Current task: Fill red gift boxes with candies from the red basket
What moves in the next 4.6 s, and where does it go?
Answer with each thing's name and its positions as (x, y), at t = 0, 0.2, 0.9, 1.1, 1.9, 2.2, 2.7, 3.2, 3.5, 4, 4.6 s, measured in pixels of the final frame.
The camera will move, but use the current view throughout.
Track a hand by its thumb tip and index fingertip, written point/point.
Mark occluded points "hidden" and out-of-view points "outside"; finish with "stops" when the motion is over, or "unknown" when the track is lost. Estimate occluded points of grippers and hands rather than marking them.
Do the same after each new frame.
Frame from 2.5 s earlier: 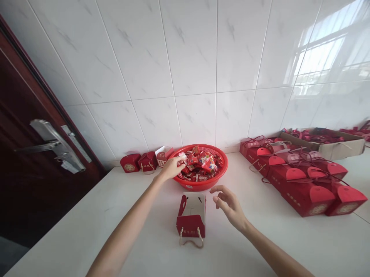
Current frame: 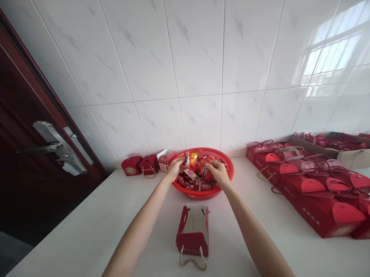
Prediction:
red and yellow candy packet: (195, 161) (197, 161) (207, 164) (206, 164) (207, 163) stops
left hand: (186, 157)/(191, 161) (189, 159)/(192, 163) (182, 187)/(188, 178) unknown

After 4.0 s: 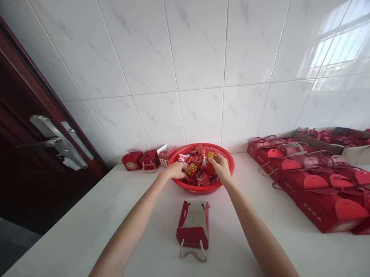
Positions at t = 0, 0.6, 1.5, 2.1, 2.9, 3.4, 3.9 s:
left hand: (185, 177)/(186, 176) (188, 185)/(189, 178) (192, 182)/(193, 175) (192, 182)/(193, 177) (193, 164)/(192, 159) (193, 164)/(192, 157) (191, 162)/(190, 156)

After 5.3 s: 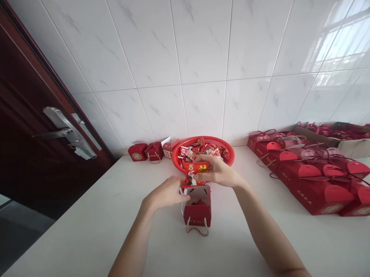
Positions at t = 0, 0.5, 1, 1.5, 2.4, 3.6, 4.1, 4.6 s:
red gift box with tan rope handles: (197, 208) (193, 202) (194, 203) (195, 204) (196, 204) (198, 208) (195, 206) (190, 201)
red and yellow candy packet: (200, 168) (197, 186) (198, 192) (200, 197) hidden hidden hidden hidden
left hand: (189, 196)/(186, 195) (178, 186)/(190, 188) (179, 193)/(193, 179) (193, 200)/(197, 178) (192, 197)/(191, 199) (195, 196)/(188, 196) (192, 196)/(183, 194) (186, 194)/(178, 191)
right hand: (195, 177)/(196, 171) (198, 190)/(203, 184) (197, 188)/(193, 185) (206, 192)/(197, 180) (203, 199)/(194, 186) (202, 191)/(196, 180) (203, 196)/(199, 186) (205, 195)/(205, 198)

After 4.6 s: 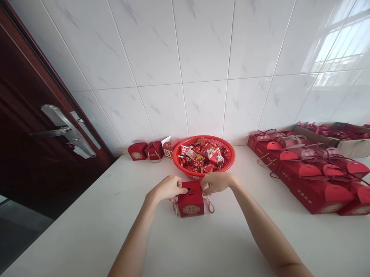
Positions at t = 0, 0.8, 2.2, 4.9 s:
red gift box with tan rope handles: (191, 200) (192, 201) (211, 198) hidden
left hand: (186, 193)/(178, 190) (186, 182)/(182, 177) (208, 189)/(209, 185) (234, 220)/(234, 224)
right hand: (205, 194)/(206, 197) (200, 177)/(197, 174) (207, 173)/(198, 160) (311, 166)/(307, 164)

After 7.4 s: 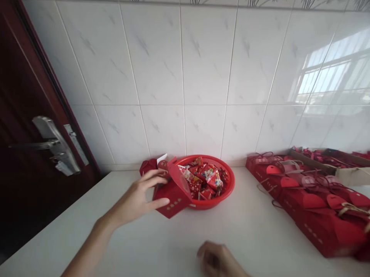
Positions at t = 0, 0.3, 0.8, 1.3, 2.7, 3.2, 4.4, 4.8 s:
red gift box with rounded flaps and gold emblem: (172, 195) (201, 235) (201, 248) (200, 249) (195, 237) (202, 240) stops
left hand: (167, 196)/(166, 184) (193, 244)/(196, 225) (200, 225)/(201, 229) (202, 224)/(205, 224) (190, 255)/(206, 248) (192, 250)/(210, 228) (200, 236)/(193, 203) (196, 212)/(199, 201)

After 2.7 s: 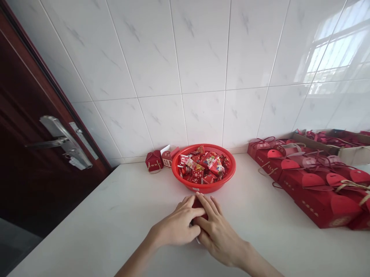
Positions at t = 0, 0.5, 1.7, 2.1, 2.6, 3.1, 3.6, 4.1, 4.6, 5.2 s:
red gift box with rounded flaps and gold emblem: (198, 215) (205, 217) stops
small red and white wrapped candy: hidden hidden hidden hidden hidden hidden (192, 164) (191, 161) (201, 164) (210, 165)
left hand: (195, 229)/(209, 223) (196, 225)/(211, 208) (203, 213)/(195, 187) (198, 194)/(200, 185) (192, 172)/(194, 166) (195, 176)/(194, 167) (187, 172)/(193, 165) (190, 161)/(189, 156) (198, 163)/(198, 158) (184, 178)/(190, 173)
right hand: (199, 231)/(191, 228) (206, 222)/(207, 224) (219, 213)/(213, 194) (223, 200)/(218, 190) (224, 197)/(221, 191) (217, 177)/(215, 175) (208, 163)/(207, 161) (208, 164)/(207, 161) (203, 163)/(206, 165) (210, 162)/(216, 165)

